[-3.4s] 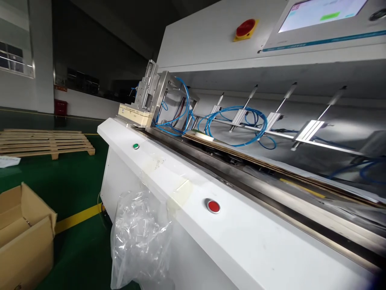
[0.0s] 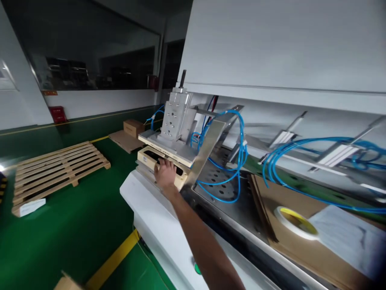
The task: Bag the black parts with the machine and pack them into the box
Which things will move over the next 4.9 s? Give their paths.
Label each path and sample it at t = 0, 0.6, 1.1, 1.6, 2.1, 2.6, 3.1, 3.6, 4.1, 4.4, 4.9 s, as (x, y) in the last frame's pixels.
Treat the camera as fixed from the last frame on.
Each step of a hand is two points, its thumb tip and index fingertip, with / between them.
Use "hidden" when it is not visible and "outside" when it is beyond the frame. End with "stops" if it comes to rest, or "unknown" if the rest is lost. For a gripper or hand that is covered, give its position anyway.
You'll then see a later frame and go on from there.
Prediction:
long black plastic part: (162, 162) (155, 212) (145, 285) outside outside outside outside outside outside outside outside

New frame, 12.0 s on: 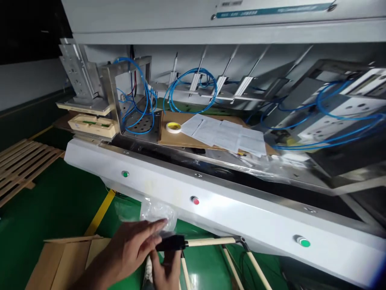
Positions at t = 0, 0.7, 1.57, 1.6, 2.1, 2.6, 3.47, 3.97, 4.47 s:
long black plastic part: (168, 243) (286, 255) (186, 199) (187, 198) (199, 192) (199, 184) (189, 189) (190, 185) (182, 182)
clear plastic bag: (158, 230) (150, 152) (154, 186) (154, 186) (160, 189) (164, 190) (162, 193) hidden hidden
left hand: (156, 234)/(167, 218) (134, 147)/(135, 148) (136, 172)/(136, 173) (137, 173)/(137, 174) (138, 178)/(139, 179) (139, 181)/(140, 182) (140, 181)/(142, 182) (133, 182)/(132, 186) (168, 192)/(166, 184)

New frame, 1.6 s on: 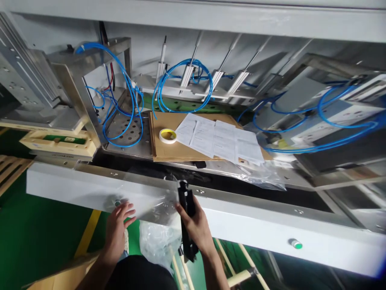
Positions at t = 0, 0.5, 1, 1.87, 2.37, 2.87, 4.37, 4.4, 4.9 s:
long black plastic part: (188, 221) (200, 212) (199, 205) (191, 217) (191, 213) (185, 216) hidden hidden (64, 132)
clear plastic bag: (148, 201) (155, 203) (159, 201) (157, 205) hidden hidden hidden hidden hidden
left hand: (128, 203)/(127, 202) (130, 206)/(130, 206) (131, 209)/(133, 208) (132, 208)/(135, 207) (123, 211)/(123, 213) (172, 239)/(166, 218) (72, 200)/(78, 197) (72, 200)/(78, 197) (74, 202)/(79, 200)
right hand: (176, 201)/(181, 191) (201, 190)/(200, 184) (194, 180)/(191, 178) (181, 194)/(177, 189) (181, 191)/(177, 185) (194, 204)/(178, 182) unknown

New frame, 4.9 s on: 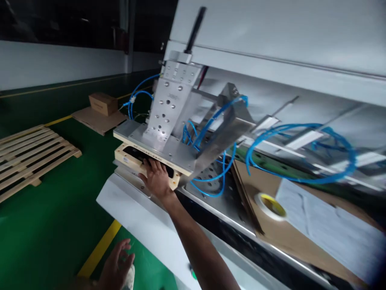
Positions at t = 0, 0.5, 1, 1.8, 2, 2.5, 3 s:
long black plastic part: (148, 161) (146, 169) (146, 169) (146, 169) hidden hidden hidden
left hand: (132, 250)/(129, 241) outside/(168, 288) outside outside (208, 289)/(192, 272) (204, 275)/(186, 277) outside/(211, 278)
right hand: (140, 173)/(143, 159) outside outside outside outside outside outside

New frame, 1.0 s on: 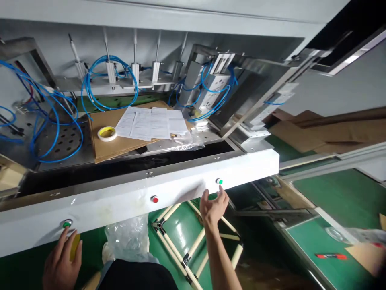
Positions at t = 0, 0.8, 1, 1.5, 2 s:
left hand: (80, 241)/(78, 231) (73, 223)/(72, 219) (74, 204)/(70, 205) (71, 199)/(69, 211) (81, 206)/(80, 196)
right hand: (204, 188)/(214, 183) (193, 184)/(199, 172) (140, 189)/(141, 174) (132, 190)/(132, 168) (134, 194)/(133, 166)

